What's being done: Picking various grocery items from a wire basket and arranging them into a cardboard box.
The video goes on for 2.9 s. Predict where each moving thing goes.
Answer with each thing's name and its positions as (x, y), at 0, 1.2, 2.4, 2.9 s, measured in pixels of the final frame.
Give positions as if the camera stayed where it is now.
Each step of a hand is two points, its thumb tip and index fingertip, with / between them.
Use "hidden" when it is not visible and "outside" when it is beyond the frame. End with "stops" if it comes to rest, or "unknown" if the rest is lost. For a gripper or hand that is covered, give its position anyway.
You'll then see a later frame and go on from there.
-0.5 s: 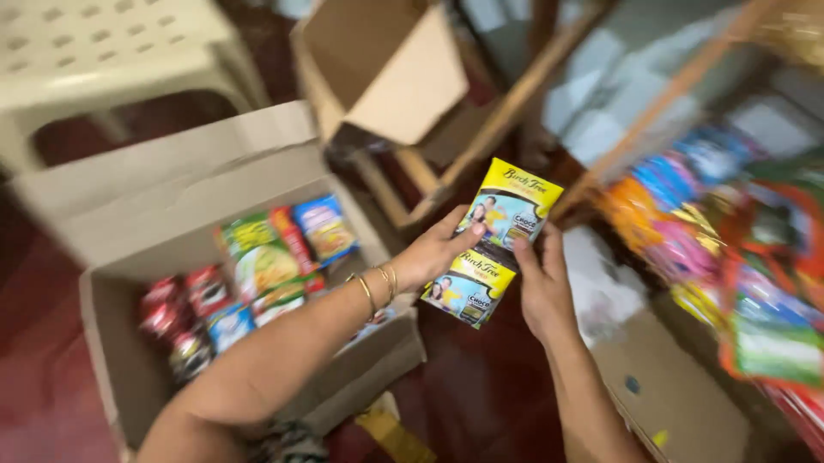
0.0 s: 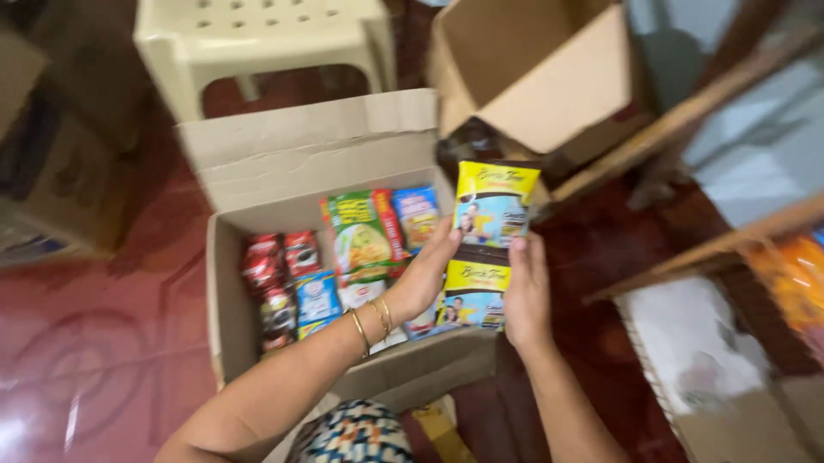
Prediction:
yellow Birch Tree sachet strip: (485, 248) (280, 322) (264, 268) (264, 268)
left hand: (458, 230)/(475, 215) (279, 342)/(259, 311) (303, 169)/(364, 156) (627, 86)/(703, 92)
right hand: (519, 241)/(504, 234) (297, 348)/(306, 312) (476, 205)/(430, 179) outside/(797, 161)

